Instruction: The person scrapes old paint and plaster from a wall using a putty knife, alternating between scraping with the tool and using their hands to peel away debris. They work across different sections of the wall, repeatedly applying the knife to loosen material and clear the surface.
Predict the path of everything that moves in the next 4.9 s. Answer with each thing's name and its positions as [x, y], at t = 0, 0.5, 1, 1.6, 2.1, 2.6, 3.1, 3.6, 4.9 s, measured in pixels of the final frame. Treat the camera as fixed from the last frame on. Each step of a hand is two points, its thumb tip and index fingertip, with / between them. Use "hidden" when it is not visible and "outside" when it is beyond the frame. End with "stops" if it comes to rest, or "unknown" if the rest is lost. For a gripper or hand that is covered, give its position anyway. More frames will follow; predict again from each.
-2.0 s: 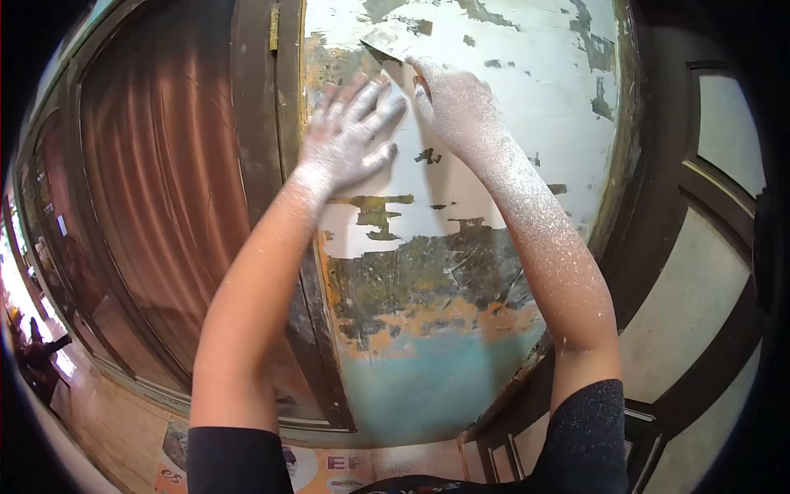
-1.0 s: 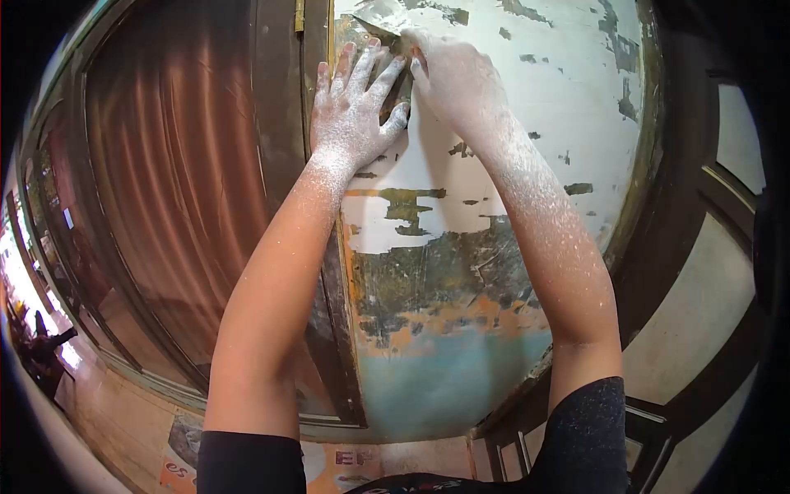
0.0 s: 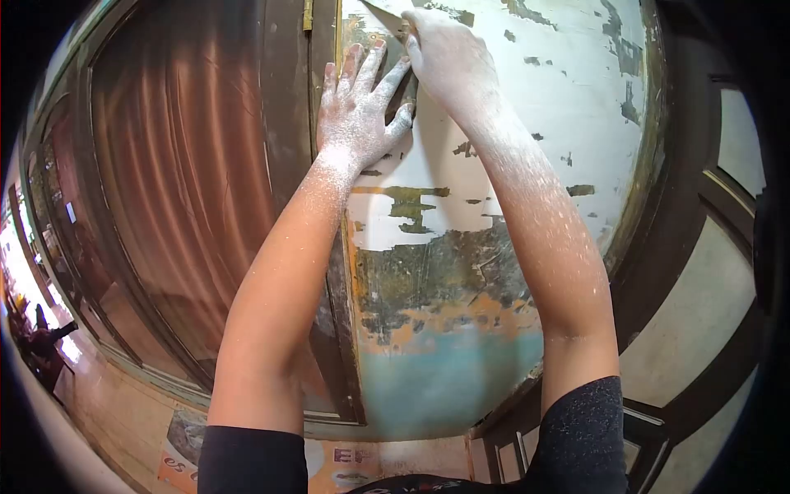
putty knife with yellow handle: [397, 19] [407, 14] [389, 5] [429, 23] [474, 96] [434, 8] [417, 9] [426, 10] [464, 279]
left hand: [406, 104]/[402, 58] [405, 103]/[402, 59] [405, 104]/[403, 58] [405, 104]/[406, 59] [401, 110]/[402, 62] [414, 127]/[405, 75] [414, 130]/[404, 79] [416, 130]/[404, 78] [408, 268]/[404, 229]
right hand: [415, 38]/[413, 24] [413, 34]/[418, 39] [406, 11]/[409, 12] [448, 45]/[441, 25] [485, 136]/[483, 102] [451, 36]/[446, 13] [426, 34]/[428, 32] [440, 46]/[442, 41] [460, 308]/[466, 281]

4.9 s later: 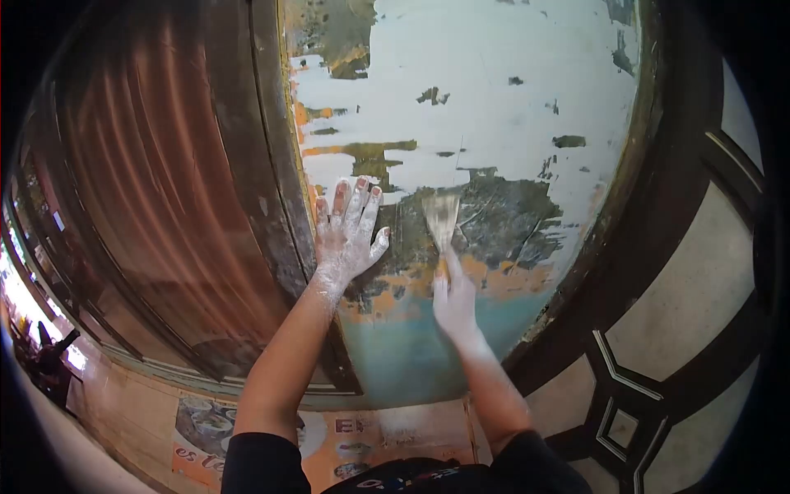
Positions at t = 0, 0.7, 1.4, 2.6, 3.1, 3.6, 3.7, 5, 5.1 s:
putty knife with yellow handle: [443, 241] [473, 201] [550, 240] [573, 220] [575, 222] [571, 225] [571, 224] [559, 226] [563, 215]
left hand: [382, 232]/[373, 190] [376, 232]/[369, 190] [465, 184]/[476, 143] [457, 181]/[472, 139] [455, 184]/[467, 142] unknown
right hand: [440, 272]/[445, 243] [471, 237]/[480, 206] [543, 264]/[555, 243] [564, 250]/[573, 224] [567, 248]/[575, 224] [564, 252]/[569, 231] [563, 254]/[569, 233] [549, 253]/[557, 232] [553, 242]/[562, 221]

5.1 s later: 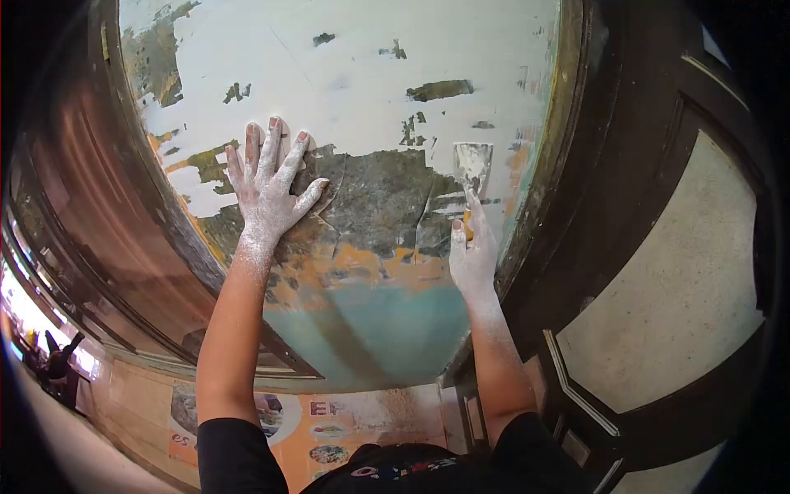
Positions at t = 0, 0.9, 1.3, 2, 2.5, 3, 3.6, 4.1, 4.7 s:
putty knife with yellow handle: [472, 188] [466, 222] [462, 243] [489, 184] [519, 160] [544, 37] outside outside outside
left hand: [316, 177]/[301, 132] [293, 171]/[304, 138] [312, 176]/[307, 135] [305, 175]/[306, 135] [307, 178]/[306, 132] [314, 119]/[316, 65] [313, 78]/[311, 22] [310, 77]/[309, 22] unknown
right hand: [456, 225]/[471, 196] [450, 259]/[465, 228] [446, 274]/[460, 245] [478, 223]/[489, 189] [510, 198]/[524, 157] [544, 71]/[542, 36] [560, 3]/outside outside outside

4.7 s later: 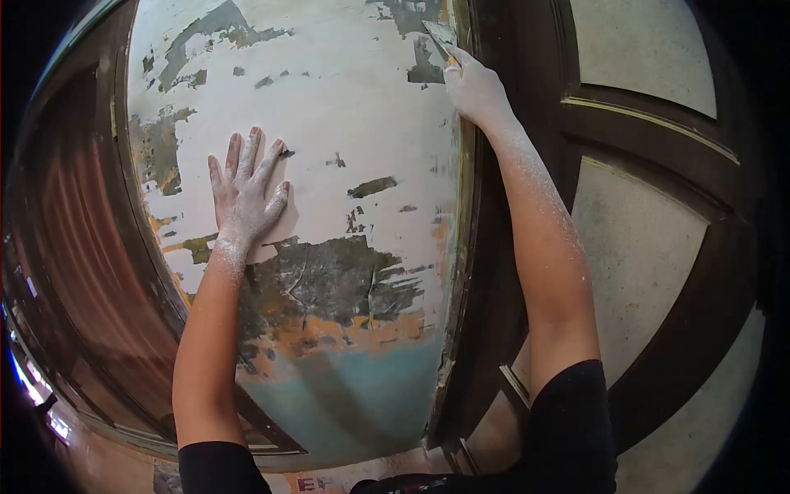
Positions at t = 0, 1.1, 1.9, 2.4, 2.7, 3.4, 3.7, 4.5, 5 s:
putty knife with yellow handle: [446, 52] [444, 30] [438, 10] [439, 0] outside [413, 274] [410, 266] [424, 339] [423, 321]
right hand: [449, 65]/[451, 50] [444, 42]/[445, 25] [442, 19]/[438, 7] [440, 6]/outside outside [414, 302]/[418, 269] [406, 298]/[411, 267] [419, 366]/[424, 343] [421, 347]/[424, 322]

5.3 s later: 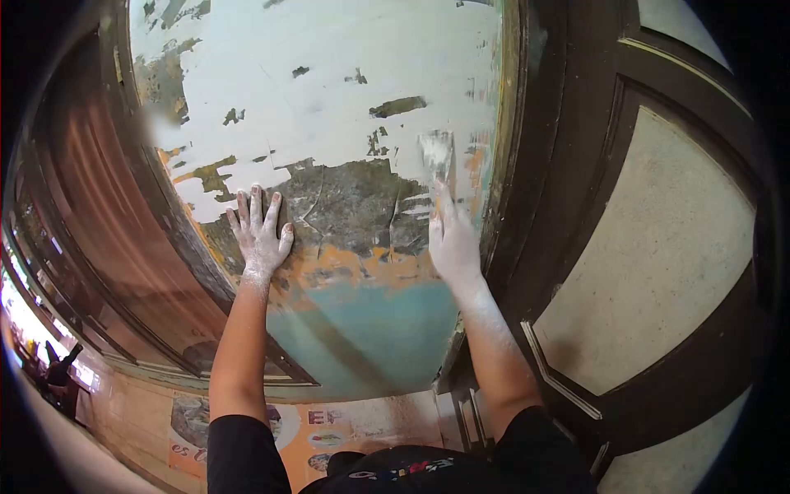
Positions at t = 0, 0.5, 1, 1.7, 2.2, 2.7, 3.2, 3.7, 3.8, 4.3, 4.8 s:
putty knife with yellow handle: [438, 175] [414, 120] [376, 13] [352, 18] outside [231, 49] [198, 88] [218, 60] [221, 72] [215, 12] outside
left hand: [284, 225]/[275, 192] [262, 132]/[250, 90] [225, 75]/[214, 37] [222, 84]/[211, 47] [253, 142]/[253, 97] [232, 62]/[262, 61] [198, 111]/[184, 81] [216, 80]/[210, 48] [216, 88]/[211, 54] [206, 31]/[207, 0] outside
right hand: [436, 217]/[442, 182] [414, 164]/[420, 124] [382, 55]/[384, 16] [352, 47]/[361, 14] outside [245, 74]/[246, 53] [340, 78]/[330, 41] [343, 84]/[333, 48] [343, 84]/[334, 48] unknown

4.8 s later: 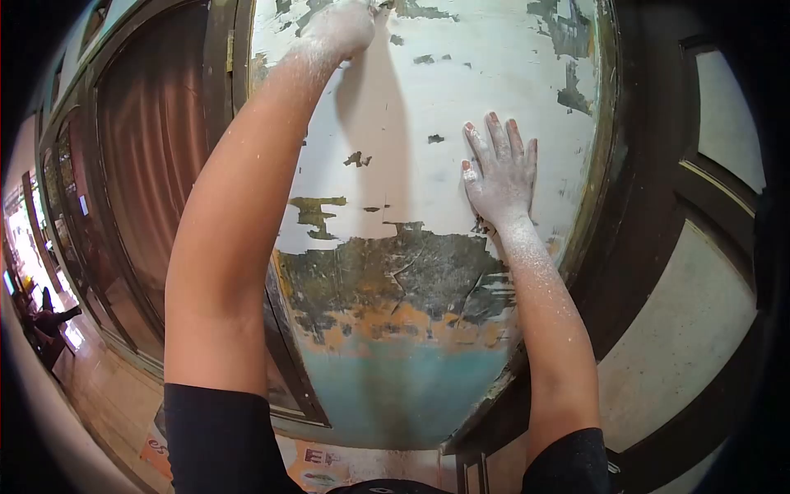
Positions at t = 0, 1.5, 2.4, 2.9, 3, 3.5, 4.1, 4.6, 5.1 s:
putty knife with yellow handle: [374, 9] [362, 151] [342, 251] [317, 246] [315, 255] [296, 268] [300, 280] [288, 257] [290, 267]
left hand: [358, 26]/[352, 23] [354, 174]/[351, 133] [346, 266]/[330, 229] [320, 261]/[302, 229] [318, 272]/[300, 240] [301, 278]/[284, 247] [304, 290]/[287, 260] [294, 270]/[281, 239] [297, 277]/[281, 245]

